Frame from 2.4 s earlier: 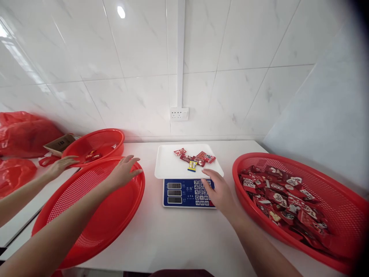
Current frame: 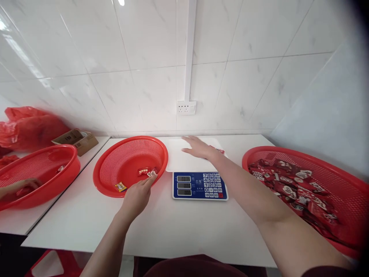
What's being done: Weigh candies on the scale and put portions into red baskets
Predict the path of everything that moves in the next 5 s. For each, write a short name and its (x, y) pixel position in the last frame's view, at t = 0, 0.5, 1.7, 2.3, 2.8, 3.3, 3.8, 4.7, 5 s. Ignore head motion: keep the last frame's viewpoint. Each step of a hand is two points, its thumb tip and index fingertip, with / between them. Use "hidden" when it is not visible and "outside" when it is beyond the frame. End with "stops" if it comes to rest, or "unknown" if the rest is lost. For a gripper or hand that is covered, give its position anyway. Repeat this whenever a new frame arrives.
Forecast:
red plastic basket: (131, 165) (130, 166) (116, 151) (122, 152) stops
red wrapped candy: (219, 151) (205, 150) hidden hidden hidden hidden hidden hidden hidden
left hand: (148, 186)/(156, 175) (151, 185)/(157, 174) (139, 166)/(138, 155) (221, 233)/(233, 237) (217, 230)/(227, 233) (215, 226)/(225, 230) stops
right hand: (182, 150)/(182, 138) (204, 154)/(203, 150) (283, 190)/(280, 172) (290, 217)/(270, 185) (274, 207)/(264, 183) (288, 184)/(283, 174) (293, 176)/(290, 175) (282, 178)/(281, 171) (268, 188)/(263, 175)

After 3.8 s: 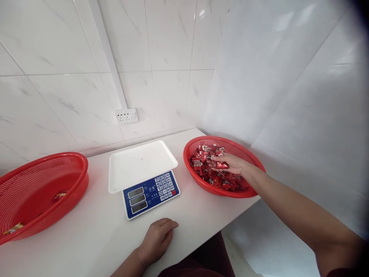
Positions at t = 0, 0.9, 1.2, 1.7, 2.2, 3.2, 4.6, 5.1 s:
handful of red candies: hidden hidden hidden (201, 164) (185, 147) (158, 156) (146, 165) (146, 165)
left hand: (170, 229)/(179, 228) (171, 228)/(179, 227) (171, 227)/(179, 227) (171, 228)/(179, 228) (171, 226)/(179, 224) (166, 225)/(174, 220) (167, 226)/(174, 221) (166, 222)/(173, 221)
right hand: (211, 159)/(210, 158) (207, 162)/(207, 156) (203, 173)/(199, 163) (204, 171)/(197, 166) (179, 143)/(180, 140) (151, 153)/(152, 146) (149, 164)/(148, 159) (179, 150)/(178, 141)

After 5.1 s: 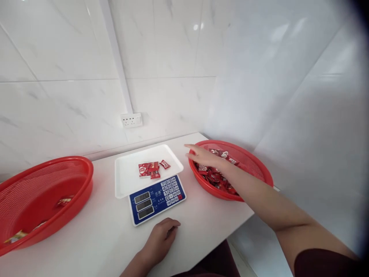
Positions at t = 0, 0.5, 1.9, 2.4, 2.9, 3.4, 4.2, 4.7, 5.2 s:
red and gold candy packet: hidden hidden hidden hidden hidden hidden hidden (190, 186) (155, 185)
long red snack packet: hidden hidden hidden hidden hidden hidden (227, 159) (218, 204) (195, 226)
left hand: (175, 229)/(182, 227) (177, 227)/(183, 225) (177, 226)/(183, 224) (177, 225)/(183, 223) (177, 226)/(182, 224) (177, 226)/(182, 224) (177, 226)/(183, 225) (185, 213)/(180, 190) (153, 191)/(151, 182)
right hand: (186, 154)/(184, 145) (231, 181)/(228, 167) (221, 172)/(218, 161) (221, 164)/(219, 161) unknown

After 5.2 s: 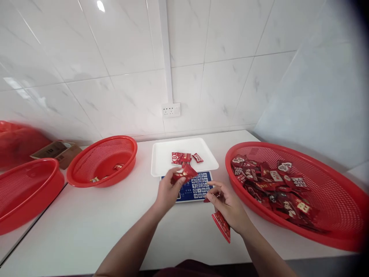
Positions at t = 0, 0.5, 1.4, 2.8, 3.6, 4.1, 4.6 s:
red and gold candy packet: (186, 172) (179, 166) (174, 164) stops
small red and white candy: (210, 198) (217, 204) (221, 196) hidden hidden hidden hidden
long red snack packet: (222, 225) (230, 233) (239, 232) (218, 212) (213, 205) (273, 185) hidden
left hand: (183, 178)/(182, 169) (184, 169)/(186, 166) (220, 203)/(217, 197) (199, 184)/(200, 178) (211, 212)/(211, 193) (213, 224)/(216, 219) (213, 223)/(215, 220)
right hand: (208, 193)/(205, 184) (214, 198)/(210, 188) (221, 198)/(219, 193) (218, 192)/(211, 191) (218, 209)/(214, 203) (285, 193)/(276, 188) unknown

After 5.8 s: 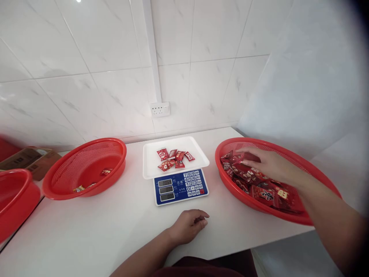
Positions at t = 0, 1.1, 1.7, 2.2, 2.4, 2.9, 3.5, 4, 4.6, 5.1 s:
red plastic basket: (16, 200) (16, 200) (16, 200) (16, 200) (16, 200) (16, 200) (16, 200) (16, 200) (70, 162) (106, 161)
left hand: (206, 222)/(210, 217) (168, 162)/(164, 158) (182, 164)/(176, 154) (180, 166)/(178, 156) (180, 165)/(178, 156) (191, 162)/(188, 155) (174, 164)/(169, 152) (160, 157)/(153, 146) (102, 165)/(92, 162) (131, 169)/(126, 164)
right hand: (243, 159)/(236, 153) (246, 182)/(236, 174) (247, 182)/(236, 175) (247, 183)/(236, 175) (247, 183)/(236, 175) (249, 184)/(238, 176) (247, 184)/(237, 176) stops

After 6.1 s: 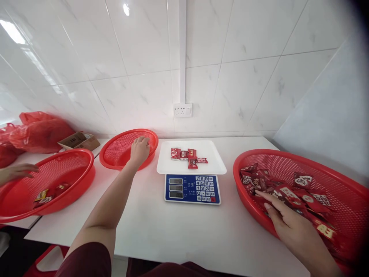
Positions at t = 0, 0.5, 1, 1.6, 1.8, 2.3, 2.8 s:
red wrapped candy: (144, 144) (136, 151) (136, 151) (136, 151) (136, 151) (136, 151) hidden
pair of red and white candies: (179, 154) (180, 152) (184, 153) (149, 143) (138, 159) (138, 159) hidden
small bunch of red candies: (195, 159) (195, 159) (195, 159) (195, 159) (195, 159) (198, 156) (147, 144)
left hand: (150, 145)/(152, 140) (182, 156)/(182, 147) (190, 156)/(187, 151) (161, 142)/(158, 137) (193, 157)/(191, 147) (202, 159)/(199, 157) (155, 140)/(151, 137)

